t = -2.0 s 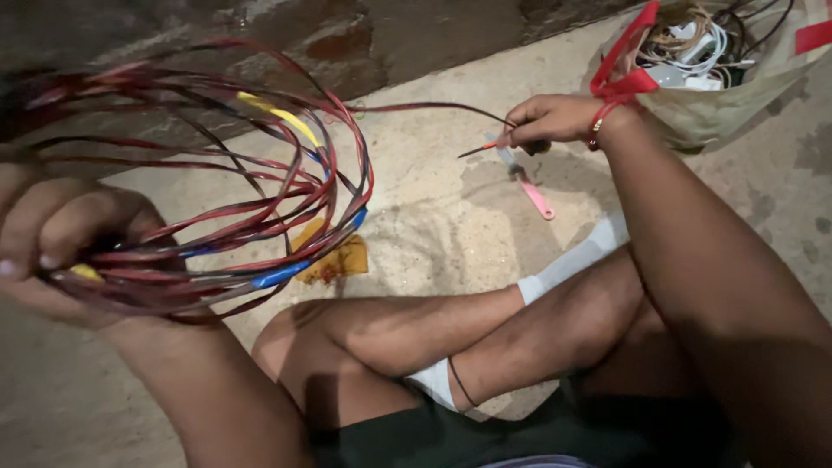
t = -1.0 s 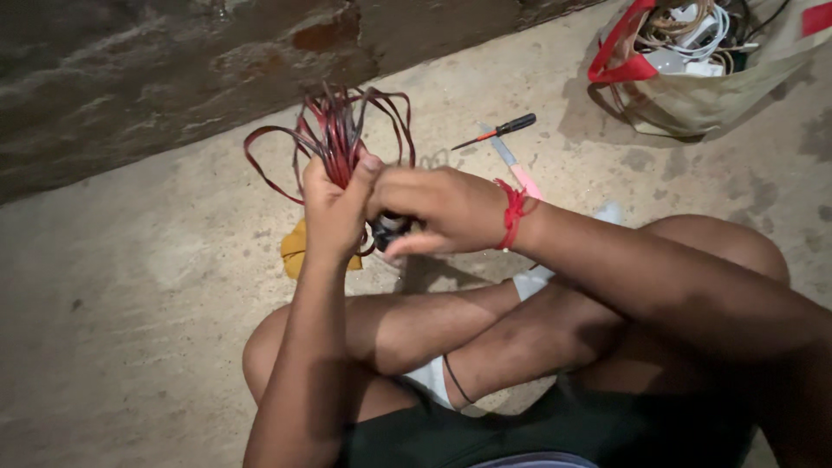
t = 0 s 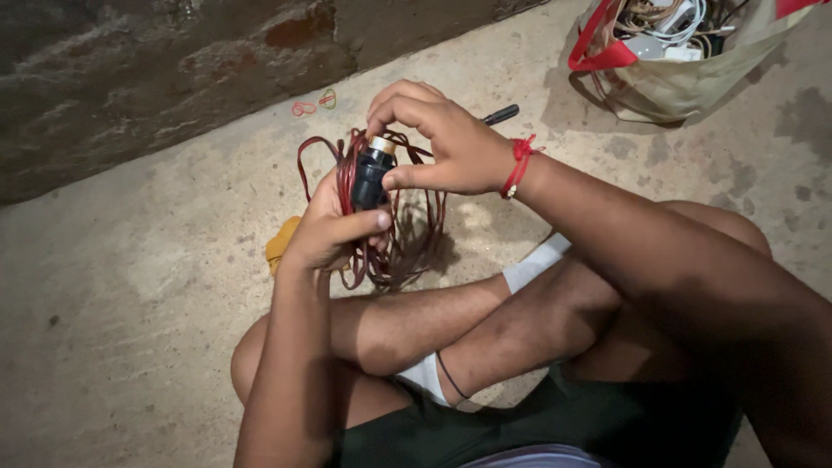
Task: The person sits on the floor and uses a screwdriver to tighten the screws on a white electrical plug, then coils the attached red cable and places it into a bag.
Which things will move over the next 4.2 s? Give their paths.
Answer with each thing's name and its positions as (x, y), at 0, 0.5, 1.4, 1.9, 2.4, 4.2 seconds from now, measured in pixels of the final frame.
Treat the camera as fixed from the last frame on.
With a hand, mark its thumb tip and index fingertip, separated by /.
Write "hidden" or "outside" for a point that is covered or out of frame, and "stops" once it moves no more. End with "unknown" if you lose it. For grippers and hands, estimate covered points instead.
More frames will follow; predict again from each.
coiled red cable with black connector: (380, 208) (383, 246) (477, 98) (591, 33) (582, 37) (616, 45)
left hand: (384, 219)/(381, 173) (406, 251)/(418, 228) (446, 86)/(431, 34) (592, 45)/(588, 44) (628, 14)/(608, 10) (557, 24)/(553, 18)
right hand: (388, 185)/(372, 136) (419, 241)/(350, 196) (519, 41)/(512, 4) outside outside outside

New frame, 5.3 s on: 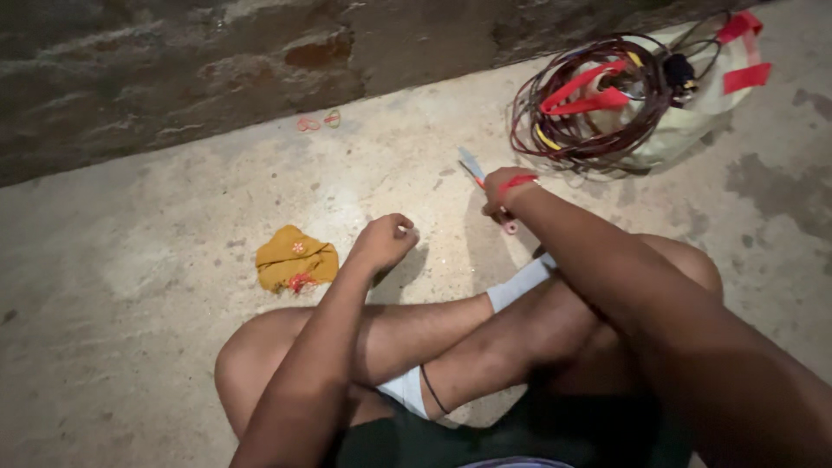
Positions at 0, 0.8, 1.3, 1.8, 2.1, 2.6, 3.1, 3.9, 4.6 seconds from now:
black and red screwdriver: (482, 186) (440, 162) (455, 177) (460, 178) (464, 178) (471, 180) stops
pink-handled knife: (485, 186) (426, 156) (446, 176) (459, 188) (471, 199) stops
yellow patterned cloth: (295, 261) (295, 261) (309, 261) (396, 214) (405, 226) (376, 197) (414, 170) (423, 168) (407, 179)
left hand: (415, 237)/(407, 227) (407, 222)/(396, 208) (295, 266)/(282, 242) (372, 195)/(374, 187) (392, 206)/(384, 203) (321, 183)/(368, 163) (342, 213)/(425, 183) (386, 209)/(426, 185) (380, 201)/(424, 182)
right hand: (490, 216)/(503, 215) (453, 185)/(441, 181) (467, 187)/(467, 179) (409, 182)/(393, 170) (425, 198)/(419, 202) (379, 224)/(374, 207) (413, 164)/(405, 161) (416, 164)/(410, 166) (399, 179)/(398, 179)

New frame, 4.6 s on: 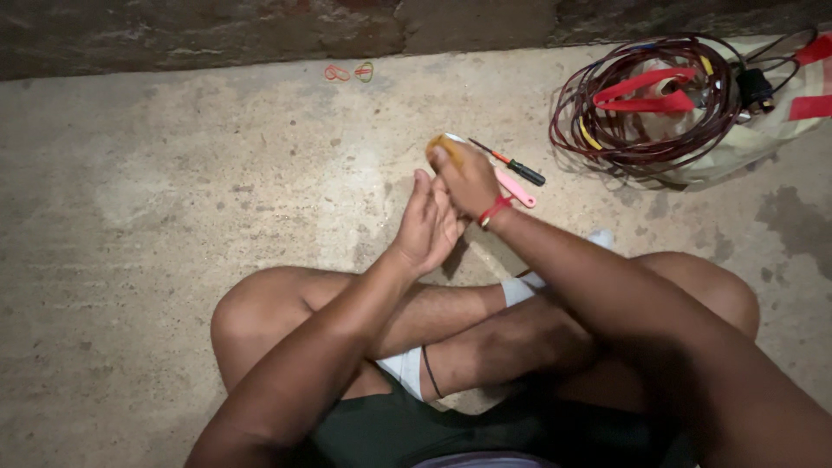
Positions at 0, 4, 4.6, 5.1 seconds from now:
yellow patterned cloth: (443, 152) (518, 203) stops
right hand: (437, 150)/(434, 150) (508, 148)/(525, 153) stops

